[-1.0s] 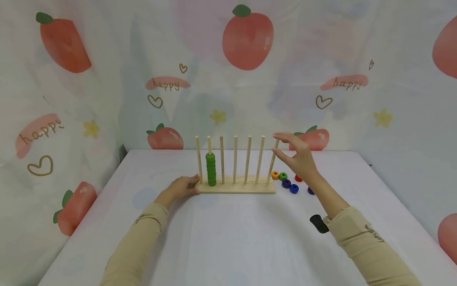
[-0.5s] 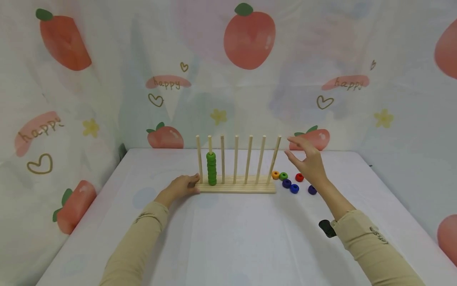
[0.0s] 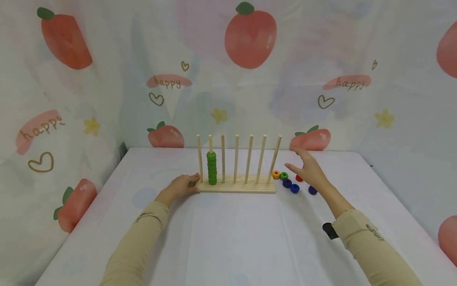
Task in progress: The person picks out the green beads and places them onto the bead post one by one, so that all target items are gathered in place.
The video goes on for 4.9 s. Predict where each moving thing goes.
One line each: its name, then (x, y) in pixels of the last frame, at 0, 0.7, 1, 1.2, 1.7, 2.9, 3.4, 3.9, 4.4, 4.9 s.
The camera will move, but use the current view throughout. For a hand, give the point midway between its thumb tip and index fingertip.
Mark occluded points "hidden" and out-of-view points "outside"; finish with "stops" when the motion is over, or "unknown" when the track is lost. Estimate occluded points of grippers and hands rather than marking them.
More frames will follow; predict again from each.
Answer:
green wooden bead: (284, 176) (284, 176) (284, 176) (284, 176) (283, 175) (286, 161) (286, 161) (282, 165) (277, 169) (269, 172)
right hand: (295, 158) (293, 169) (292, 171) (292, 173) (290, 174) (293, 161) (294, 161) (290, 165) (284, 170) (276, 172)

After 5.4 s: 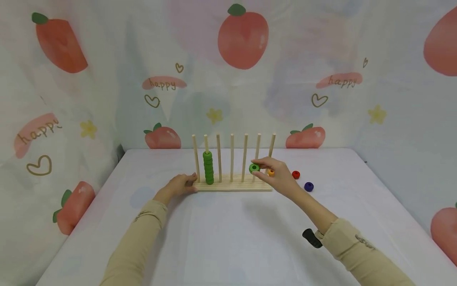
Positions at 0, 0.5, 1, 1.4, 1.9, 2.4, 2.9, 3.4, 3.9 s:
green wooden bead: (254, 168) (236, 161) (223, 151) (216, 142) (212, 133) (208, 131) (206, 131) (207, 150) (207, 150)
right hand: (260, 169) (243, 162) (230, 153) (221, 143) (218, 133) (214, 130) (212, 131) (211, 134) unknown

